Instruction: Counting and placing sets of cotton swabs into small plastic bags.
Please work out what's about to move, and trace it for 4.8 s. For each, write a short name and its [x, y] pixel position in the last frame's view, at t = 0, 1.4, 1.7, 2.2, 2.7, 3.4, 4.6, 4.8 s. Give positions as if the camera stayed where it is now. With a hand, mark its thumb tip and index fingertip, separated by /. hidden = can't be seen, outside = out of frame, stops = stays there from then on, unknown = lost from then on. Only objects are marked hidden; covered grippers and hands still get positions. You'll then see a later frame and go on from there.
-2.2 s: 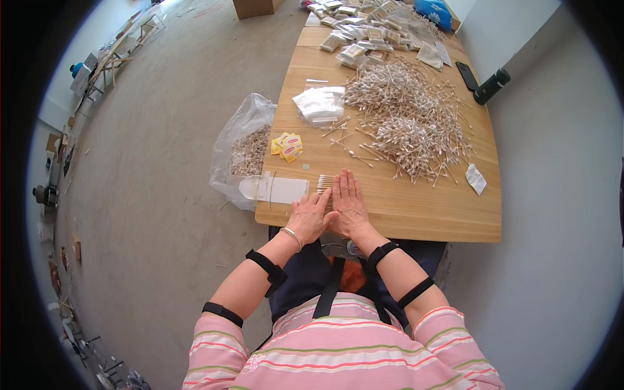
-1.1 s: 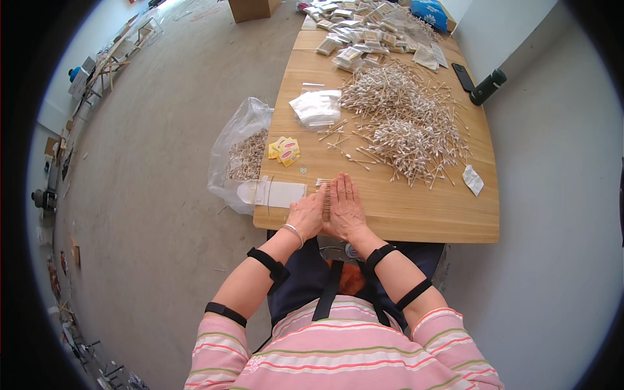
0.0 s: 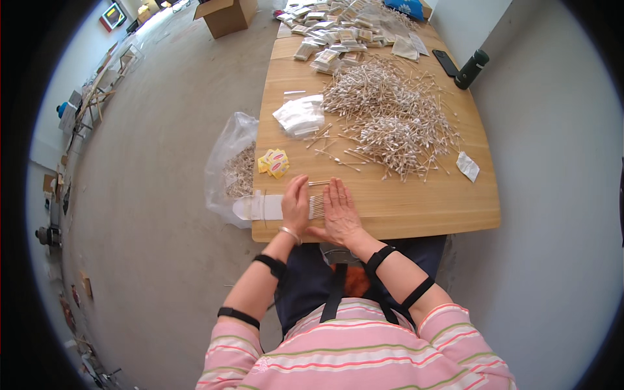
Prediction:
bunch of cotton swabs: [321, 206] [280, 206] [279, 207] [280, 206] [272, 207] [252, 209] [258, 208] [258, 209]
left hand: [311, 191]/[310, 182] [260, 194]/[269, 183] [262, 194]/[270, 183] [259, 194]/[268, 183] [250, 220]/[250, 193] [237, 202]/[236, 196] [249, 198]/[253, 205] [249, 198]/[253, 204]
right hand: [309, 230]/[329, 185] [277, 230]/[284, 195] [278, 229]/[284, 195] [276, 229]/[283, 196] [269, 227]/[278, 193] [247, 229]/[258, 193] [274, 195]/[278, 198] [267, 205]/[274, 207]

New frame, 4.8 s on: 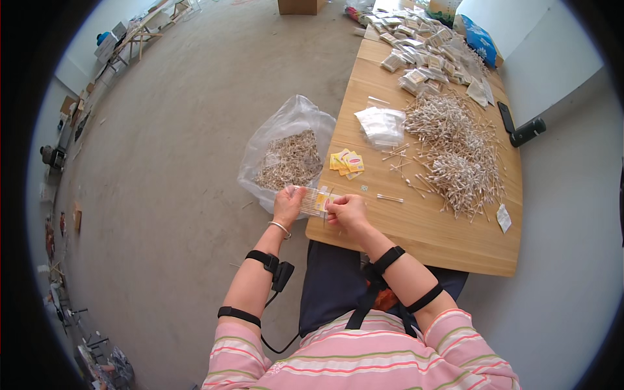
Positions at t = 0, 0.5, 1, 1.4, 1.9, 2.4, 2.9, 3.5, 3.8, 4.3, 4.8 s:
yellow paper label: [321, 202] [308, 204] [309, 202] [314, 201] stops
bunch of cotton swabs: hidden hidden [391, 184] [398, 199] [400, 199] [397, 207] [386, 212] [397, 215] [399, 217] [396, 216] [390, 216]
left hand: [304, 188]/[305, 195] [300, 189]/[302, 195] [297, 185]/[289, 177] [382, 214]/[388, 201] [395, 220]/[395, 216] [392, 208]/[392, 205] [381, 205]/[385, 191] [392, 215]/[393, 209] [392, 215]/[393, 211] [391, 202]/[388, 200] [331, 152]/[331, 152]
right hand: [325, 202]/[330, 205] [324, 194]/[328, 190] [394, 191]/[397, 179] [421, 215]/[422, 200] [421, 209]/[422, 204] [428, 210]/[427, 207] [401, 218]/[402, 202] [411, 222]/[413, 214] [408, 222]/[412, 219] [416, 214]/[418, 212] [405, 196]/[405, 190]

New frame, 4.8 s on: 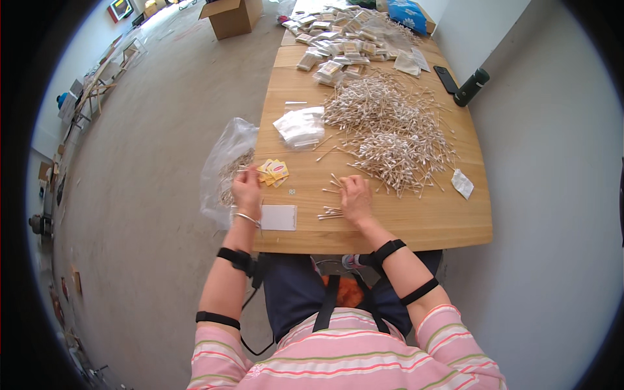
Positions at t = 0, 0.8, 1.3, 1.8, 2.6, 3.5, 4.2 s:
left hand: [257, 166]/[260, 166] [339, 220]/[339, 202] [340, 221]/[339, 205] [341, 222]/[339, 207] [327, 186]/[325, 184] [336, 221]/[327, 192] [335, 221]/[335, 198]
right hand: [341, 189]/[340, 183] [366, 194]/[370, 184] [387, 173]/[390, 162] [348, 193]/[347, 191] [374, 194]/[377, 192] [350, 204]/[344, 197] [372, 195]/[369, 190]

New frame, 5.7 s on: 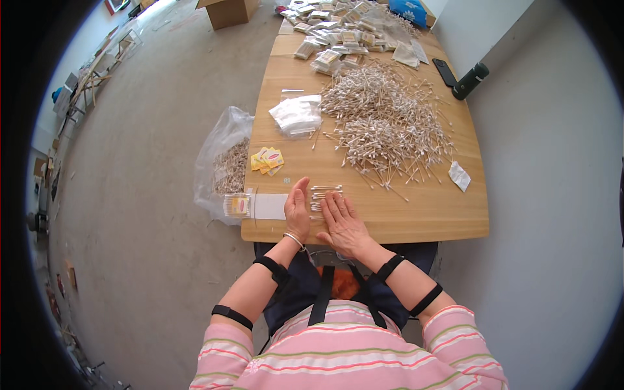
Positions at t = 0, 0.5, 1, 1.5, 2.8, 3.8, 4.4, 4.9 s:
left hand: [296, 188]/[304, 178] [294, 182]/[302, 173] [300, 181]/[307, 171] [297, 181]/[305, 171] [322, 230]/[320, 205] [328, 231]/[319, 201] [329, 227]/[319, 198] [331, 220]/[319, 193]
right hand: [318, 237]/[324, 202] [326, 208]/[330, 179] [336, 185]/[340, 168] [343, 182]/[343, 167] [317, 218]/[329, 184] stops

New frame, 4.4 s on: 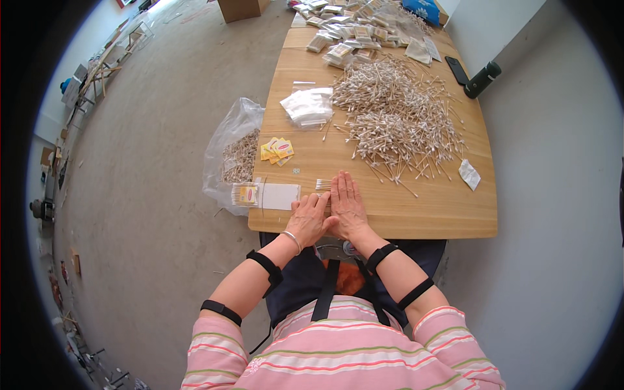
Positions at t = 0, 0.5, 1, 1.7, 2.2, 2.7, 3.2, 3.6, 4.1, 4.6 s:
bunch of cotton swabs: [328, 193] [327, 194] [327, 195] [325, 195] [320, 199] [276, 195] [275, 197] [270, 196] [263, 194] [251, 195]
left hand: [335, 220]/[327, 190] [338, 213]/[326, 185] [335, 207]/[326, 183] [321, 175]/[320, 171] [303, 184]/[311, 173] [258, 179]/[270, 170] [240, 182]/[233, 170] [246, 180]/[251, 189] [245, 179]/[251, 186] [233, 180]/[249, 171]
right hand: [327, 211]/[337, 177] [325, 211]/[336, 177] [324, 210]/[336, 178] [313, 217]/[335, 178] [311, 214]/[328, 183] [275, 212]/[286, 181] [271, 213]/[285, 181] [265, 214]/[280, 181] [259, 206]/[277, 175] [249, 189]/[266, 166]

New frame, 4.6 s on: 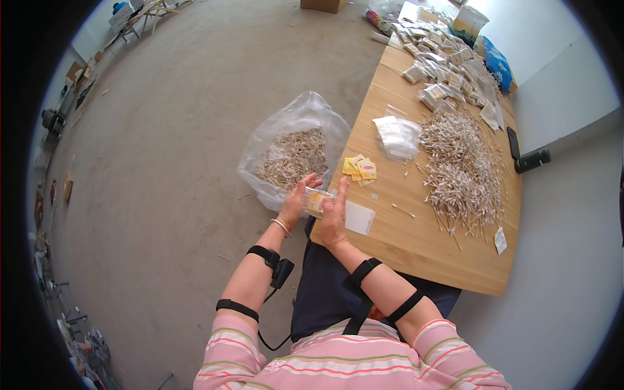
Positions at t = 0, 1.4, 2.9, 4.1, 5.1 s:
left hand: [302, 178]/[315, 174] [398, 229]/[398, 226] [399, 221]/[406, 209] [402, 234]/[405, 226] [403, 233]/[410, 225]
right hand: [326, 198]/[343, 179] [415, 224]/[420, 213] [426, 220]/[431, 215] [425, 216]/[429, 213] [426, 239]/[423, 230]

